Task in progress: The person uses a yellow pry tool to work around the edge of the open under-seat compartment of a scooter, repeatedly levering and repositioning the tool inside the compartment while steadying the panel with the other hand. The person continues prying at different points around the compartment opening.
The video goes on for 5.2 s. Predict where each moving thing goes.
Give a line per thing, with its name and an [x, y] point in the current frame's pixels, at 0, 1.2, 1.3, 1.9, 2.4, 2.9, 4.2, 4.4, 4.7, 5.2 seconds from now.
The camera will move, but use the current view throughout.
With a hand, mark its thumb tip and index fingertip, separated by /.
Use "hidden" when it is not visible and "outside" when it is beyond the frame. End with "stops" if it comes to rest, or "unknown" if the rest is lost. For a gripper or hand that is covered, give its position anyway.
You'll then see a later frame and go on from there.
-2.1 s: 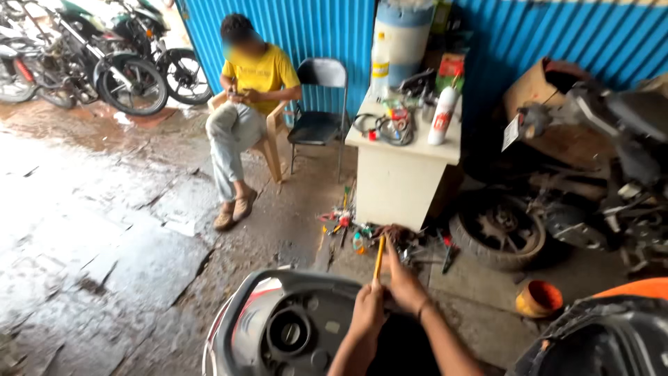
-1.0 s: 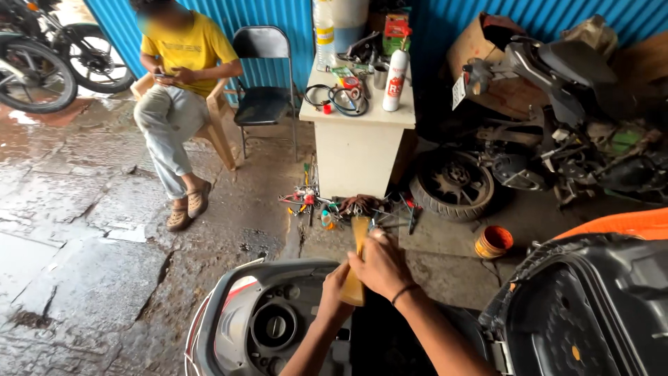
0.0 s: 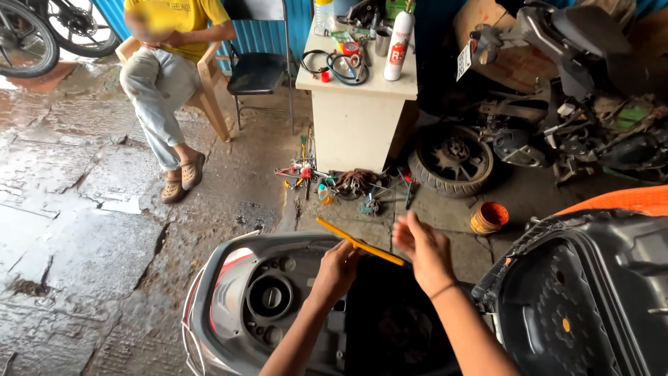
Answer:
yellow T-handle socket wrench: [360, 243] [349, 229] [339, 235] [346, 240] [353, 239] [326, 229] [370, 258] [359, 250] [360, 248] [384, 284]
left hand: [362, 248]/[361, 244] [354, 241]/[350, 230] [350, 239]/[345, 233] [353, 248]/[346, 251] [351, 250]/[349, 247] [336, 246]/[328, 233] [297, 285]/[286, 267] [215, 328]/[209, 316] [266, 344]/[266, 333] [324, 365]/[316, 335]
right hand: [412, 217]/[402, 220] [303, 247]/[303, 236] [314, 267]/[306, 261] [386, 223]/[374, 224] [324, 207]/[328, 205] [288, 264]/[288, 252] [364, 233]/[358, 241] [347, 231]/[341, 229] [348, 229]/[342, 226] [374, 277]/[364, 261]

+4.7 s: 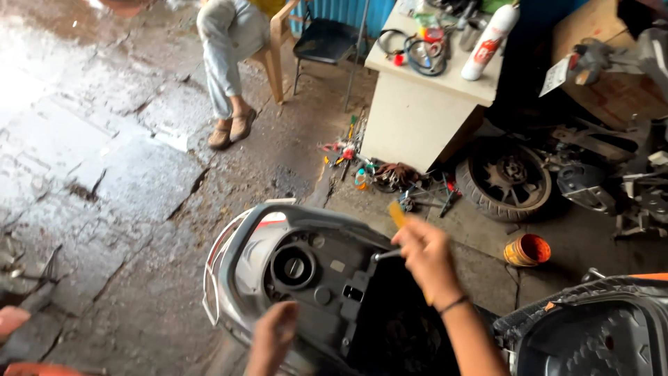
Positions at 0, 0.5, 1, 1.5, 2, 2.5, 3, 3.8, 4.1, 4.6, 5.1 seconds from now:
yellow T-handle socket wrench: [411, 253] [431, 298] [398, 360] [397, 374] [364, 373] [368, 366] [370, 367] [371, 364] [376, 353] [377, 372] [384, 362]
left hand: [292, 315]/[295, 305] [341, 353]/[340, 322] [353, 357]/[347, 332] [352, 358]/[349, 344] [357, 363]/[356, 353] [358, 366]/[360, 354] outside/[366, 370] outside/[374, 367] [371, 366]/[372, 345] [375, 375]/[377, 360] outside
right hand: [403, 230]/[398, 225] [423, 288]/[414, 268] [385, 341]/[374, 326] [385, 351]/[373, 335] [362, 366]/[373, 329] outside outside [396, 306]/[384, 302] [312, 341]/[328, 339] outside [443, 357]/[446, 334]

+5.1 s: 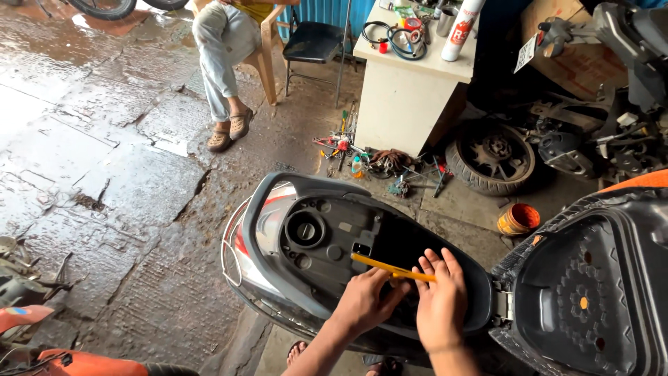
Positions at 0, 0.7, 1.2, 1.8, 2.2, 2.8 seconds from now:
yellow T-handle socket wrench: [395, 270] [390, 262] [381, 265] [381, 270] [392, 285] [379, 274]
left hand: [405, 287]/[395, 280] [389, 282]/[386, 264] [391, 266]/[392, 250] [392, 274]/[392, 274] [404, 284]/[399, 289] [393, 282]/[390, 270]
right hand: [441, 261]/[442, 248] [309, 239]/[333, 249] [317, 290]/[323, 270] [419, 284]/[437, 255] [432, 245]/[418, 236] [320, 278]/[313, 275]

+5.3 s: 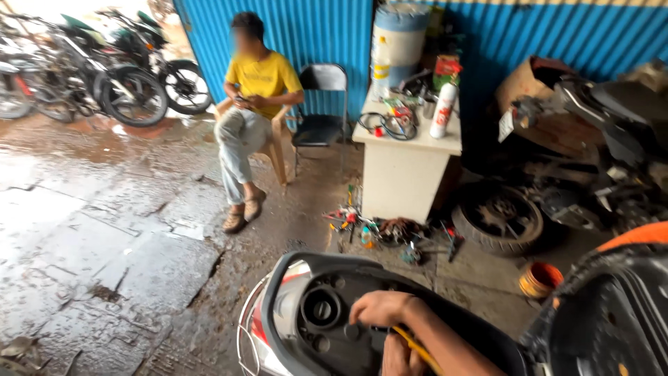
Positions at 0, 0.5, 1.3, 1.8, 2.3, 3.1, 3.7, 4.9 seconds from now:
yellow T-handle socket wrench: [411, 343] [413, 340] [420, 364] [434, 369] [422, 361] [423, 365] [416, 348] [425, 355]
right hand: [364, 323]/[353, 327] [351, 367]/[359, 354] [458, 346]/[451, 341] outside/[365, 366] outside [445, 326]/[437, 310] [423, 372]/outside [415, 346]/[430, 326]

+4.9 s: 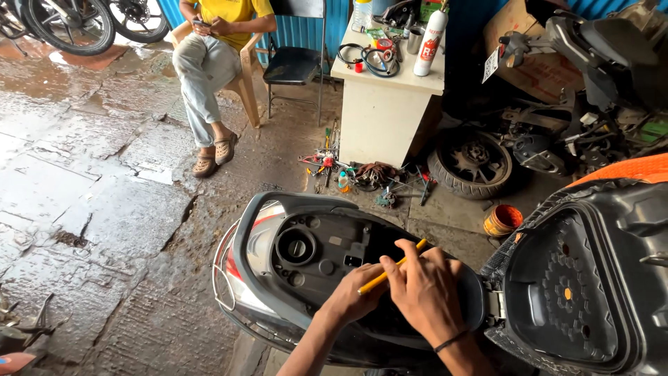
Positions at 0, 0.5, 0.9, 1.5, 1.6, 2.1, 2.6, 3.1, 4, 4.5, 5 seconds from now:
yellow T-handle socket wrench: [392, 268] [396, 281] [383, 273] [392, 286] [385, 270] [387, 269] [391, 273] [393, 269] [380, 251] [395, 266] [393, 266]
left hand: [389, 284]/[393, 274] [378, 295]/[385, 276] [382, 288]/[384, 277] [383, 296]/[388, 284] [378, 289]/[384, 275] [385, 288]/[380, 278] [396, 287]/[388, 281] [394, 282]/[387, 275] [386, 261]/[376, 264] [394, 280]/[392, 273] [392, 274]/[383, 272]
right hand: [384, 260]/[398, 245] [374, 266]/[377, 251] [381, 262]/[378, 282] [367, 284]/[382, 270] [355, 298]/[366, 294] [378, 274]/[383, 279] [401, 256]/[419, 246] [410, 244]/[427, 238] [305, 322]/[317, 321] [396, 262]/[409, 265] [320, 342]/[333, 337]

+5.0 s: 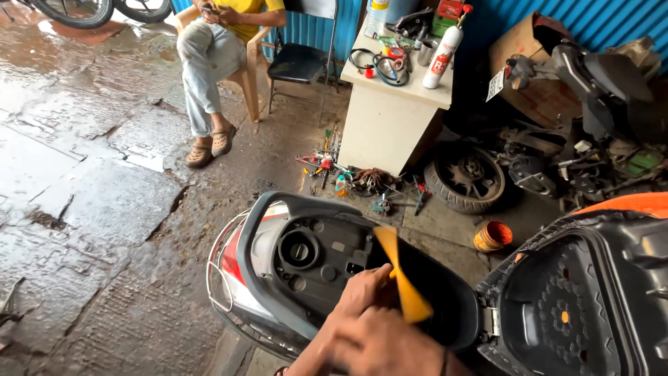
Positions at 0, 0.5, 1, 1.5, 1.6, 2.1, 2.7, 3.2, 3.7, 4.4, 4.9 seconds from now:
yellow T-handle socket wrench: [398, 272] [409, 275] [411, 276] [414, 214] [413, 210] [410, 196] [401, 196] [398, 192] [385, 193] [401, 198] [391, 178]
left hand: [396, 280]/[388, 277] [403, 292]/[401, 285] [400, 289]/[406, 279] [409, 228]/[410, 222] [408, 221]/[407, 216] [407, 210]/[406, 201] [401, 209]/[401, 207] [397, 212]/[398, 206] [394, 215]/[393, 205] [404, 208]/[400, 206] [390, 211]/[391, 208]
right hand: [329, 344]/[340, 340] [373, 293]/[375, 288] [403, 266]/[414, 262] [413, 217]/[413, 205] [412, 211]/[411, 200] [412, 199]/[408, 186] [406, 194]/[412, 188] [404, 203]/[394, 188] [386, 224]/[391, 217] [431, 202]/[433, 195] [382, 174]/[383, 170]

